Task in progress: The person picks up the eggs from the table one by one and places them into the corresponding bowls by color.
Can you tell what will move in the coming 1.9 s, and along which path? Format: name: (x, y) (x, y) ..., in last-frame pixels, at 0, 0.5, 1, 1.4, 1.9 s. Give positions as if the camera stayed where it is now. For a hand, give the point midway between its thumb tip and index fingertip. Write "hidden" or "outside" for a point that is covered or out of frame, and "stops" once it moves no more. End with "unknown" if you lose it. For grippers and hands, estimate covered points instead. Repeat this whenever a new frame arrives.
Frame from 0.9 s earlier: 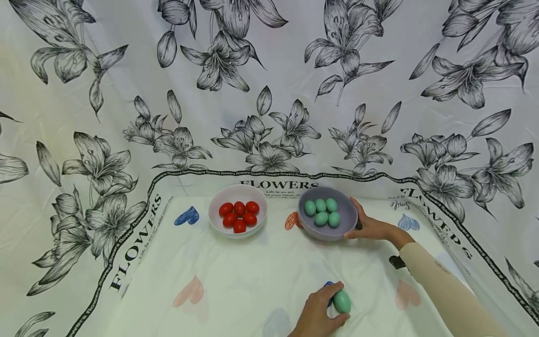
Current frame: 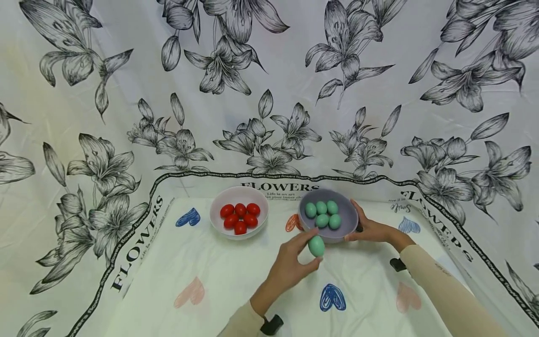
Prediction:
mint green egg: (317, 246) (313, 212) hidden hidden hidden
left hand: (315, 246) (313, 211) (311, 221) stops

